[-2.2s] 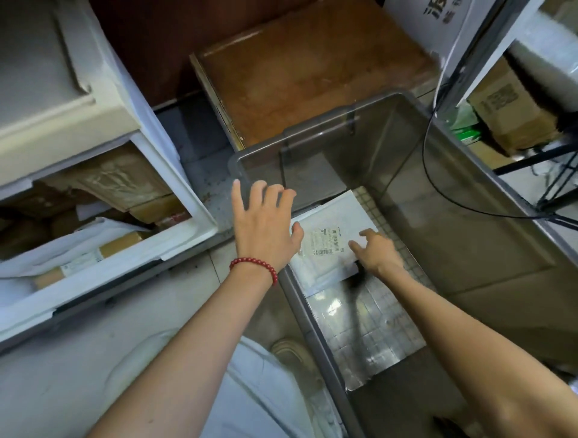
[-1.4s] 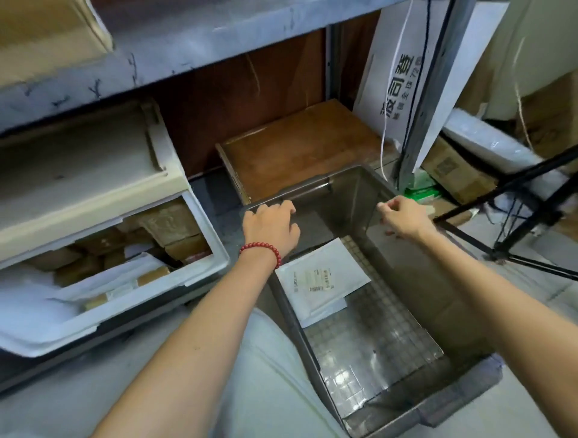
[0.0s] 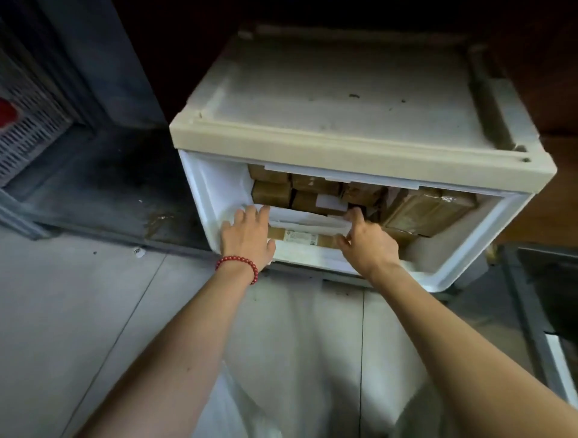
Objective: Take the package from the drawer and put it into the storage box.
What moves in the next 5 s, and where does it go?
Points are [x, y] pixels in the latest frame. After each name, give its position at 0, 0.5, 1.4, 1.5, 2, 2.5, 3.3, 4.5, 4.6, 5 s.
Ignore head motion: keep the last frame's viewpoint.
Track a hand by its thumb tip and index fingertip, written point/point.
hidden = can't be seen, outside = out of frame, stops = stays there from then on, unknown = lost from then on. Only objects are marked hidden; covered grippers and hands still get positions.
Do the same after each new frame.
large white mailer with red-marked label: [305, 220] [305, 220] [311, 221] [314, 221] [313, 224] [308, 265] [351, 316] [512, 342] outside outside
left hand: [273, 233]/[265, 199] [270, 230]/[263, 197] [271, 221]/[266, 202] [269, 214]/[268, 205] [256, 219]/[268, 209] [221, 241]/[222, 242] [322, 393]/[289, 286] [439, 260]/[402, 236] [530, 249]/[476, 216] outside
right hand: [338, 229]/[347, 209] [349, 226]/[346, 219] [356, 218]/[354, 215] [358, 218]/[356, 216] [352, 236]/[353, 219] [369, 258]/[368, 241] [417, 275]/[437, 264] outside outside outside

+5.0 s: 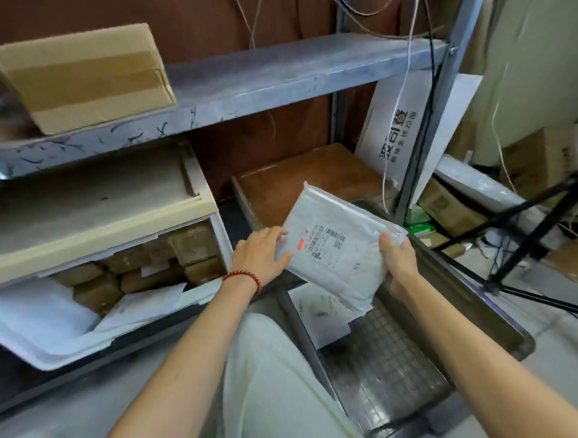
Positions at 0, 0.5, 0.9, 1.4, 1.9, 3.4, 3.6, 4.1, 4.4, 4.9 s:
large white mailer with red-marked label: [337, 247] [342, 311] [330, 334] [342, 360] [354, 374] stops
small white padded mailer: [143, 305] [143, 305] [143, 305] [143, 305] [143, 305] [143, 305] [145, 305] [148, 304] [143, 299] [122, 301]
left hand: [292, 248]/[285, 230] [306, 265]/[306, 258] [293, 265]/[294, 257] [292, 262]/[290, 253] [295, 268]/[291, 259] [89, 335]/[80, 317] [101, 325]/[90, 312] [117, 316]/[102, 309] [106, 315]/[92, 307] [96, 348]/[63, 318]
right hand: [382, 230]/[383, 230] [368, 309]/[370, 308] [352, 337]/[368, 343] [365, 368]/[370, 364] [331, 318]/[344, 307] [152, 309]/[165, 288] [156, 305]/[167, 287] [159, 300]/[172, 286] [156, 298]/[167, 279] [144, 329]/[153, 275]

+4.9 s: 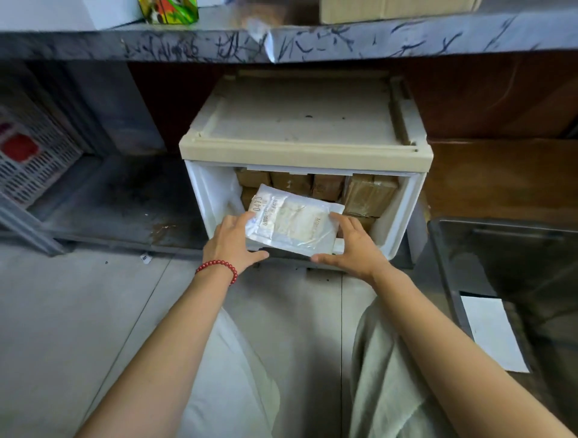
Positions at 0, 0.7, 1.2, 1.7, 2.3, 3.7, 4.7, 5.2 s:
small white padded mailer: [294, 221] [295, 242] [376, 222] outside outside outside outside outside
left hand: [267, 251]/[252, 212] [252, 243]/[235, 246] [331, 202]/[317, 204] outside [540, 315]/[535, 293] [494, 278]/[481, 260] [524, 310]/[512, 294] [381, 237]/[372, 225]
right hand: [311, 258]/[331, 211] [338, 237]/[350, 259] [402, 223]/[425, 198] outside outside [509, 323]/[525, 312] [507, 388]/[516, 382] [466, 251]/[480, 237]

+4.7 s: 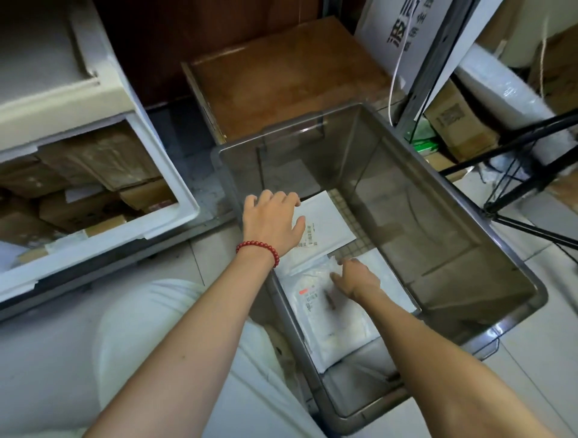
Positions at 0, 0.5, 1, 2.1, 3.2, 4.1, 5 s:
flat brown cardboard box: [72, 239] [72, 239] [72, 239] [77, 237] [8, 249] outside [14, 272]
left hand: [303, 211]/[295, 200] [120, 217]/[110, 205] outside [53, 248]/[26, 238] outside outside outside
right hand: [332, 270]/[340, 259] [220, 186]/[236, 163] [81, 265]/[94, 226] [101, 230]/[123, 213] [62, 226]/[97, 213] [31, 244]/[71, 238] [70, 231]/[90, 214]

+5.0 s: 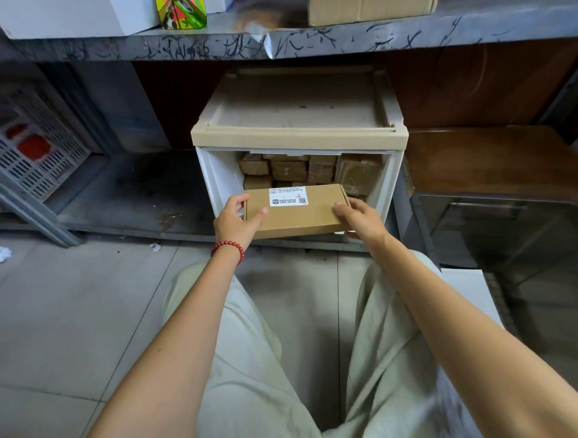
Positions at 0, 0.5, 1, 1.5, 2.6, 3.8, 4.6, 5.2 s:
flat brown cardboard box: [296, 210] [407, 206] [502, 292] [446, 296] [421, 295] stops
left hand: [265, 205]/[249, 194] [387, 208]/[370, 176] [511, 255]/[507, 226] [456, 226]/[454, 213] [416, 213]/[409, 200] [325, 209]/[316, 187] [339, 187]/[328, 165] [345, 175]/[331, 161]
right hand: [336, 201]/[339, 198] [459, 186]/[470, 189] [545, 281]/[536, 291] [481, 307]/[482, 305] [440, 287]/[460, 281] [352, 209]/[365, 186] [350, 198]/[367, 169] [344, 191]/[378, 165]

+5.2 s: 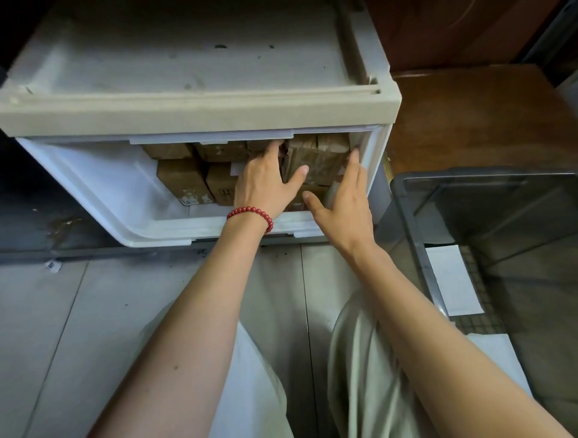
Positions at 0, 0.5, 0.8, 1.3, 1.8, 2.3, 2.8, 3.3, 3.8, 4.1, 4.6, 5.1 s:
thick taped cardboard box with white label: [316, 160] [315, 167] [305, 181] [277, 214] [281, 260] [247, 259] [254, 251] [406, 214] outside [543, 297] [414, 271] [436, 277]
left hand: [304, 163]/[282, 140] [312, 168]/[279, 141] [300, 185]/[273, 161] [295, 235]/[229, 200] [221, 277]/[196, 224] [152, 240]/[155, 231] [175, 256]/[168, 235] [342, 203]/[296, 193] outside/[559, 213] [539, 257]/[537, 225] [455, 228]/[452, 213] [429, 228]/[420, 201]
right hand: [305, 190]/[353, 145] [315, 189]/[342, 161] [315, 201]/[338, 170] [294, 260]/[299, 201] [331, 223]/[348, 199] [302, 277]/[315, 215] [297, 273]/[316, 211] [480, 202]/[434, 186] outside outside/[563, 330] [442, 294]/[436, 300] [461, 269]/[474, 258]

